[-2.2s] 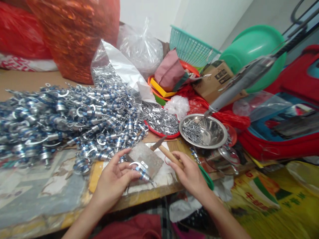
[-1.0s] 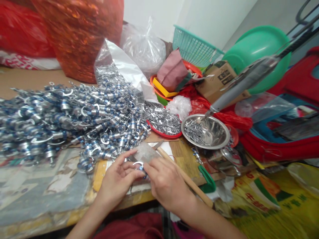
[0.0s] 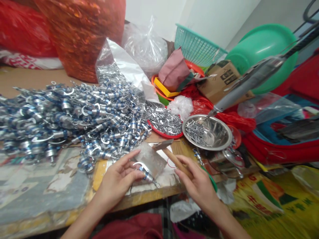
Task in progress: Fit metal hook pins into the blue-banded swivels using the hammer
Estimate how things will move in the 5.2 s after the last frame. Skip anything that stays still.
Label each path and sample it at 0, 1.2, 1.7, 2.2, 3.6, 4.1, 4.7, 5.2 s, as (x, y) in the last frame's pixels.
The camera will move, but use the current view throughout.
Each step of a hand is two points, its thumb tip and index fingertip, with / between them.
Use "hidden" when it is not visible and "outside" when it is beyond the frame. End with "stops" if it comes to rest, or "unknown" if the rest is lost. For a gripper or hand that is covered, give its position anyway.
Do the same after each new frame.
wooden-handled hammer: (181, 167) (187, 171) stops
blue-banded metal swivel: (145, 173) (55, 175) stops
blue-banded metal swivel: hidden (148, 171) (143, 165) (144, 166) (147, 168) (142, 170) (144, 173) (144, 174)
left hand: (143, 170)/(139, 152) (145, 167)/(149, 166) (143, 168)/(142, 154) (143, 167)/(148, 164) (143, 166)/(144, 170) (147, 174)/(139, 154) (145, 170)/(134, 148) (145, 171)/(135, 148)
right hand: (178, 170)/(174, 158) (167, 129)/(162, 126) (152, 159)/(145, 156) (148, 164)/(146, 166) (156, 180)/(145, 178) (150, 174)/(145, 171) (169, 129)/(165, 124) (148, 168)/(142, 170)

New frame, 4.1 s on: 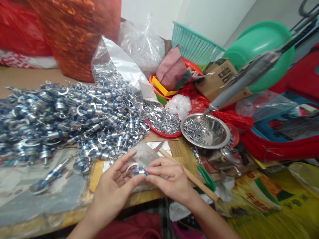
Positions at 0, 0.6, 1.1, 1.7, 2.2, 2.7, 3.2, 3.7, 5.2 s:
wooden-handled hammer: (185, 171) (185, 171) (185, 171) (178, 167) (183, 186) (179, 163) (182, 168) stops
blue-banded metal swivel: (140, 170) (142, 173) (142, 174) (142, 173) (143, 174) (145, 174) (145, 171) (144, 169) (142, 173)
left hand: (144, 174)/(137, 153) (143, 170)/(132, 148) (143, 171)/(133, 148) (143, 170)/(133, 149) (145, 171)/(130, 148) (143, 173)/(142, 172) (142, 171)/(146, 168) (143, 170)/(141, 153) (145, 174)/(137, 153)
right hand: (148, 174)/(143, 171) (168, 128)/(163, 124) (146, 168)/(140, 170) (173, 163)/(171, 156) (182, 185)/(166, 169) (170, 159)/(168, 151) (165, 127)/(161, 123) (149, 161)/(144, 156) (165, 134)/(161, 133)

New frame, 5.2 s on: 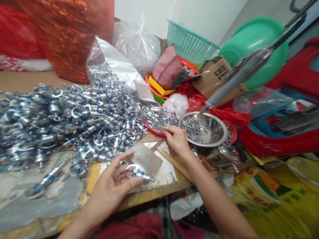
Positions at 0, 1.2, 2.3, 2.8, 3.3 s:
right hand: (163, 134)/(159, 132) (156, 128)/(156, 128) (144, 166)/(137, 162) (169, 159)/(168, 152) (182, 180)/(168, 164)

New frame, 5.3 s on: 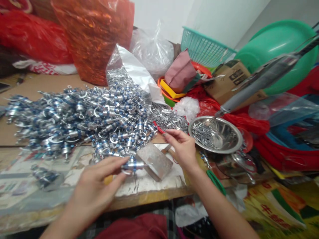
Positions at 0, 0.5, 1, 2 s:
blue-banded metal swivel: (132, 165) (150, 165) (155, 173) (155, 181)
small metal hook pin: (162, 133) (152, 161) (153, 167) (151, 178)
left hand: (131, 172)/(136, 160) (153, 170)/(154, 159) (151, 170)/(154, 167) (149, 181)/(154, 178)
right hand: (166, 135)/(165, 132) (156, 163)/(160, 154) (159, 170)/(162, 162) (159, 183)/(163, 172)

